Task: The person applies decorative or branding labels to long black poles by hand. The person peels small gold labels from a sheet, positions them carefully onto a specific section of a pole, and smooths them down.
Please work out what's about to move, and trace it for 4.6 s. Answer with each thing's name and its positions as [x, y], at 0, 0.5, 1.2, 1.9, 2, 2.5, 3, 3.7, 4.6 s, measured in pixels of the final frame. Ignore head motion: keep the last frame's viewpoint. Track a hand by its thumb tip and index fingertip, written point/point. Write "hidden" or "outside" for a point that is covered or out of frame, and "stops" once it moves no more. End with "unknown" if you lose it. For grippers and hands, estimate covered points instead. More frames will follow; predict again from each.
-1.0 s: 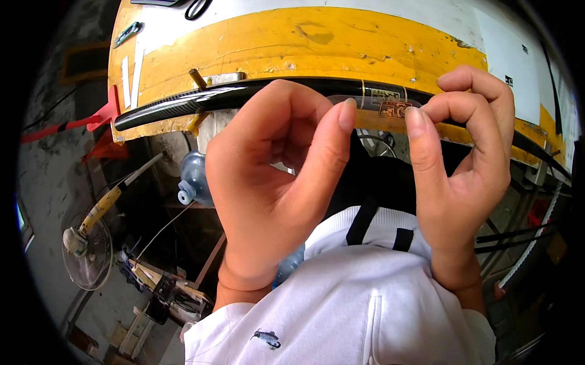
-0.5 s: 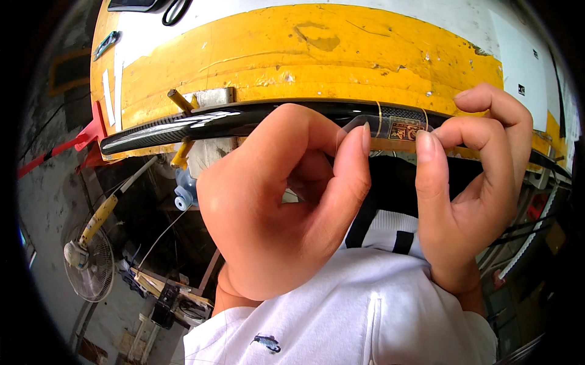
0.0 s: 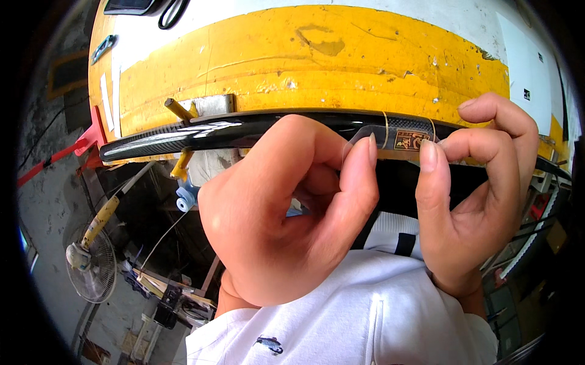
right hand: [438, 152]/[450, 155] [438, 153]/[447, 151] [437, 155]/[447, 153] [437, 153]/[447, 152] [435, 152]/[445, 152] [438, 155]/[447, 152] [438, 155]/[447, 152] [453, 184]/[453, 151] [468, 171]/[475, 129]

